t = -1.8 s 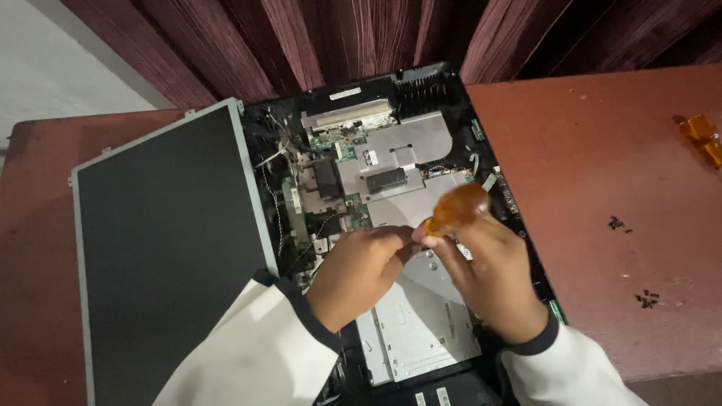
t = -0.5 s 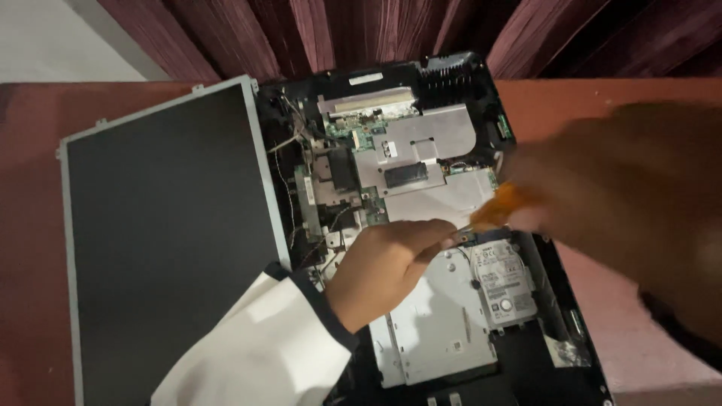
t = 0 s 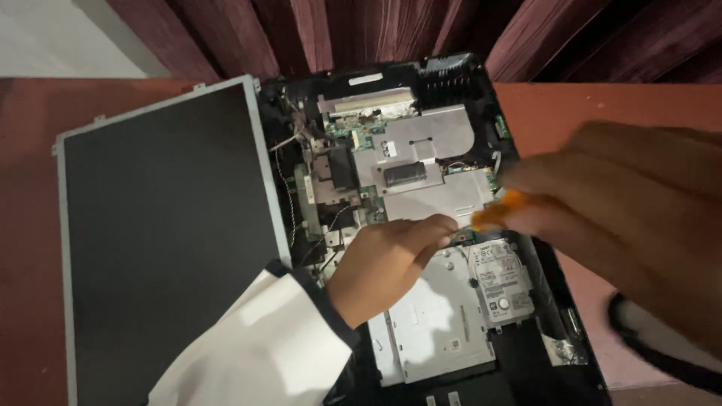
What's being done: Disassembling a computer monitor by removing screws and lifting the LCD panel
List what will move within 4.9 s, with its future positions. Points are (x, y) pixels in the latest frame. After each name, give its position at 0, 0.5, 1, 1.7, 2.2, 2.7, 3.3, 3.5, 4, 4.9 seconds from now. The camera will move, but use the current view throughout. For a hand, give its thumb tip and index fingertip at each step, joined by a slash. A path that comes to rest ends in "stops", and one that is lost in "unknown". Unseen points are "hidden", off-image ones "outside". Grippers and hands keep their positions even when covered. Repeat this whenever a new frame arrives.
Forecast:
orange-handled screwdriver: (487, 218) (478, 219) (421, 259) (467, 229) (467, 225) (464, 213) (458, 207) (460, 210) (465, 217) (447, 186)
left hand: (444, 240)/(455, 231) (438, 239)/(435, 233) (443, 248)/(418, 255) (439, 244)/(422, 256) (448, 240)/(432, 251) (391, 216)/(409, 204) (371, 263)/(474, 194) (397, 253)/(491, 184) (408, 242)/(490, 170) (513, 121)/(560, 65)
right hand: (530, 225)/(504, 176) (498, 229)/(477, 180) (438, 152)/(430, 122) (442, 232)/(431, 213) (442, 237)/(444, 223) (433, 248)/(454, 224) (430, 244)/(430, 183) (454, 235)/(474, 238) (439, 243)/(451, 242) (457, 215)/(462, 233)

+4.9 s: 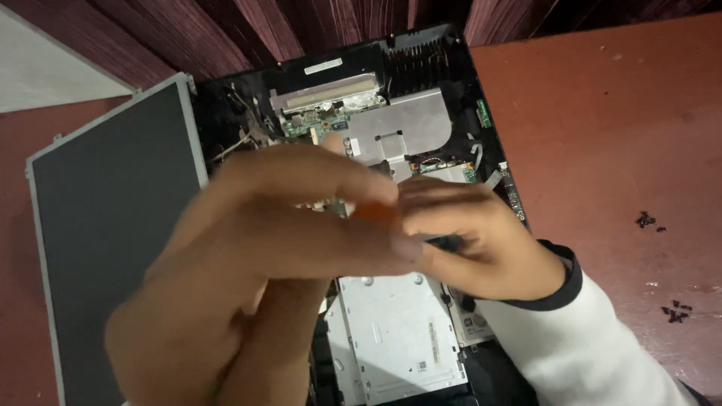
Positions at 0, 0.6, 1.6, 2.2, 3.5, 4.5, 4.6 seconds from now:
orange-handled screwdriver: (375, 213) (404, 256) (389, 255) (392, 285) (422, 313) outside outside
silver-framed LCD panel: (115, 250) (115, 250) (115, 250) (115, 250) (115, 250) (174, 255) (176, 255)
left hand: (436, 138)/(501, 56) (399, 256)/(449, 191) (327, 238)/(417, 253) (344, 249)/(418, 258) (441, 209)/(417, 350) unknown
right hand: (398, 242)/(411, 257) (389, 277)/(385, 232) (400, 254)/(421, 242) (388, 277)/(411, 267) (396, 285)/(402, 287) outside outside

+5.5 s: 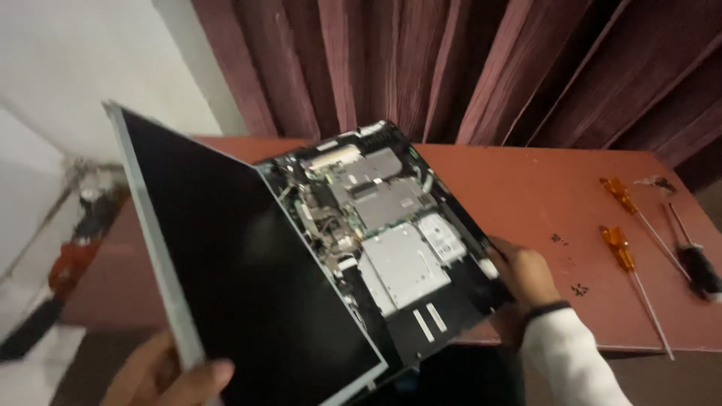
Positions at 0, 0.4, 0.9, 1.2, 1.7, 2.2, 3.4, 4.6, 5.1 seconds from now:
silver-framed LCD panel: (246, 276) (293, 227) (318, 226) (250, 263) (371, 218) (380, 230) (377, 215) (402, 226) (402, 230)
left hand: (211, 360)/(213, 336) (362, 261)/(356, 281) (151, 71)/(180, 112) (200, 120)/(193, 126) (270, 174)/(273, 179) (292, 209)/(280, 216) (277, 207)/(278, 210) (316, 199)/(306, 204) (316, 200)/(310, 202)
right hand: (490, 254)/(488, 243) (423, 353)/(434, 255) (378, 338)/(390, 344) (331, 400)/(318, 347) (429, 346)/(404, 327) (436, 327)/(426, 312) (439, 310)/(430, 295) (447, 317)/(429, 304) (440, 320)/(425, 304)

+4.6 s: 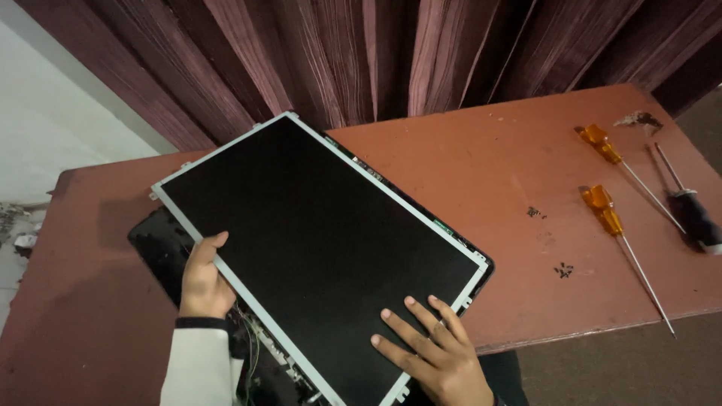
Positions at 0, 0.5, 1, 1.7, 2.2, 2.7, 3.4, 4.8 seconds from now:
silver-framed LCD panel: (322, 248) (326, 251) (318, 258) (308, 266) (297, 287) (266, 312) (258, 313) (258, 313)
black monitor chassis with electronics: (305, 265) (305, 265) (305, 265) (286, 295) (294, 306) (275, 337) (261, 337) (261, 337)
left hand: (224, 236)/(212, 246) (225, 237)/(218, 242) (183, 274)/(196, 257) (206, 357)/(204, 329) outside outside outside/(134, 405) outside
right hand: (398, 348)/(375, 339) (395, 348)/(373, 336) (418, 341)/(372, 330) (427, 351)/(371, 340) outside/(518, 371) (290, 389)/(261, 362) (233, 388)/(209, 372) (240, 377)/(221, 377)

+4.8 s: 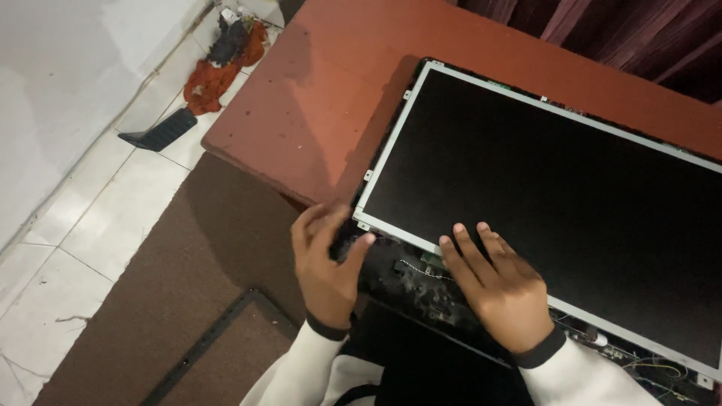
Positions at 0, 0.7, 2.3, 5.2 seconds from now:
silver-framed LCD panel: (558, 214) (561, 209) (533, 185) (533, 185)
black monitor chassis with electronics: (544, 237) (548, 232) (494, 202) (494, 202)
left hand: (367, 234)/(352, 217) (361, 221)/(352, 200) outside outside/(601, 392)
right hand: (461, 254)/(445, 242) (450, 267)/(443, 242) outside outside

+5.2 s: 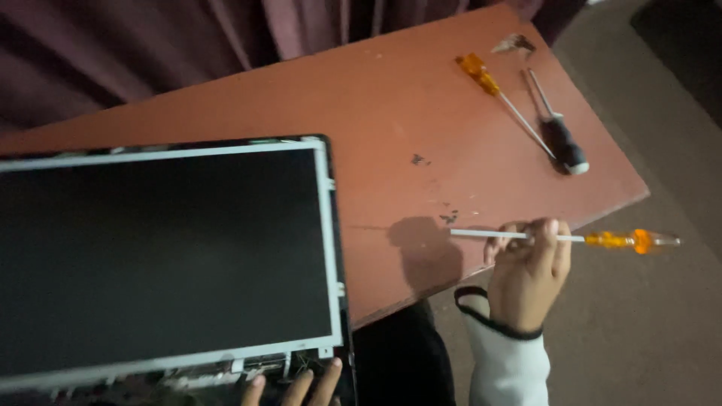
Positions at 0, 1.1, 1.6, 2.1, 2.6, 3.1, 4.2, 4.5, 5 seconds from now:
orange-handled screwdriver: (581, 239) (572, 219) (574, 221) (503, 277) (424, 322) outside outside outside (444, 405)
small black screw: hidden hidden (446, 212) (328, 299) (261, 375) (244, 388) (231, 398) (273, 400) hidden
left hand: (334, 403)/(334, 371) (311, 373)/(277, 331) (289, 375)/(271, 334) (255, 344)/(298, 295) (253, 369)/(280, 359) (237, 372)/(264, 357) (229, 389)/(261, 377) (262, 402)/(284, 388) (326, 377)/(320, 389)
right hand: (551, 224)/(531, 238) (537, 204)/(523, 219) (541, 205)/(524, 218) (459, 259)/(436, 284) (378, 315)/(367, 337) outside/(369, 395) outside outside (369, 403)/(363, 382)

